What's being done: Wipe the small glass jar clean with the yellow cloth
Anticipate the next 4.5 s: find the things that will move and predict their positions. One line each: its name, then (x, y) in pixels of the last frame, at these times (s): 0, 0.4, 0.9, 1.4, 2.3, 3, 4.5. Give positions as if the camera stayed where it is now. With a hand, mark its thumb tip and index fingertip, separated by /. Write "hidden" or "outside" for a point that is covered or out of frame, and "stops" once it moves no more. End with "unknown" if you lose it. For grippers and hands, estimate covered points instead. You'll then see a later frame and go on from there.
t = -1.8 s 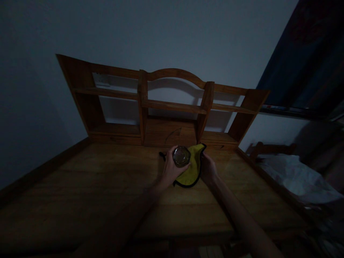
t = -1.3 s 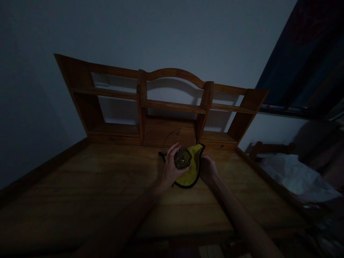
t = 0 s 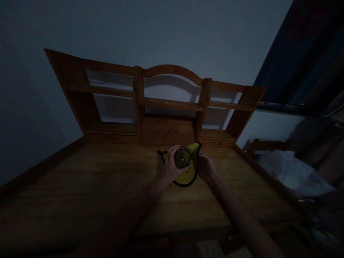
yellow cloth with black trim: (187, 169) (186, 168) (185, 172) (184, 175) stops
left hand: (188, 164)/(180, 147) (185, 160)/(178, 145) (187, 165)/(184, 149) (186, 167)/(188, 150) (182, 169)/(194, 157) (185, 169)/(193, 155) (187, 169)/(188, 152)
right hand: (197, 155)/(196, 153) (198, 156)/(196, 154) (192, 158)/(191, 151) (190, 161)/(188, 153) (188, 163)/(186, 157) (189, 161)/(186, 156) (189, 165)/(186, 153)

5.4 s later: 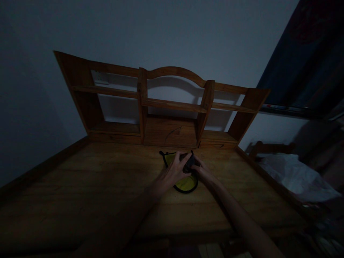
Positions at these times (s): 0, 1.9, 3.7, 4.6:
left hand: (190, 172)/(192, 154) (191, 176)/(191, 153) (191, 177)/(189, 150) (193, 179)/(192, 152)
right hand: (191, 167)/(188, 156) (191, 161)/(193, 154) (194, 157)/(191, 155) (194, 158)/(193, 156)

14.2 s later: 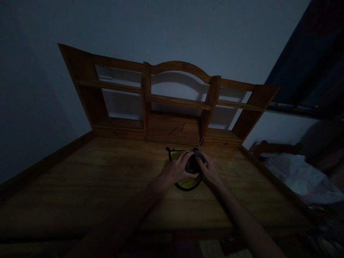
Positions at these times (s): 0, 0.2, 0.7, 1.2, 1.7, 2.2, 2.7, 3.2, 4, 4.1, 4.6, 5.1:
small glass jar: (192, 164) (191, 163) (192, 164) (192, 164) (192, 164) (191, 162) (190, 162) (194, 163) (194, 163) (195, 162) (194, 161) (187, 154)
yellow cloth with black trim: (187, 180) (187, 180) (187, 179) (187, 180) (187, 180) (187, 177) (186, 176) (188, 174) (176, 157) (176, 157) (183, 159) (191, 167)
left hand: (197, 174)/(194, 153) (197, 173)/(193, 152) (196, 173)/(196, 153) (197, 174)/(194, 153) (197, 173)/(195, 153) (194, 170)/(196, 151) (195, 171)/(196, 152) (192, 171)/(198, 151) (190, 168)/(198, 154) (190, 167)/(198, 155) (192, 169)/(195, 150) (193, 161)/(185, 143)
right hand: (198, 158)/(194, 151) (197, 157)/(194, 152) (197, 157)/(194, 152) (198, 157)/(195, 152) (197, 158)/(195, 151) (197, 157)/(194, 150) (194, 161)/(192, 152) (198, 158)/(195, 154) (195, 162)/(193, 154) (195, 161)/(193, 155) (198, 158)/(194, 156) (204, 150)/(200, 152)

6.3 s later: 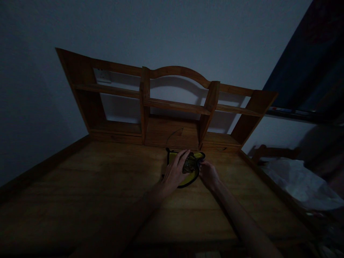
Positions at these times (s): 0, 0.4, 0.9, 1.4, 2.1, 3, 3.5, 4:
yellow cloth with black trim: (188, 174) (184, 170) (177, 162) (178, 161) (184, 164) (184, 169) (185, 162) (184, 172)
left hand: (188, 171)/(190, 151) (188, 170)/(191, 153) (189, 175)/(193, 157) (194, 175)/(190, 155) (191, 172)/(186, 153) (188, 166)/(181, 151) (191, 169)/(182, 153) (190, 169)/(181, 153)
right hand: (199, 163)/(198, 164) (199, 164)/(197, 162) (200, 170)/(196, 164) (199, 169)/(195, 163) (198, 165)/(195, 160) (190, 156)/(188, 156) (198, 151)/(190, 152) (194, 155)/(189, 156)

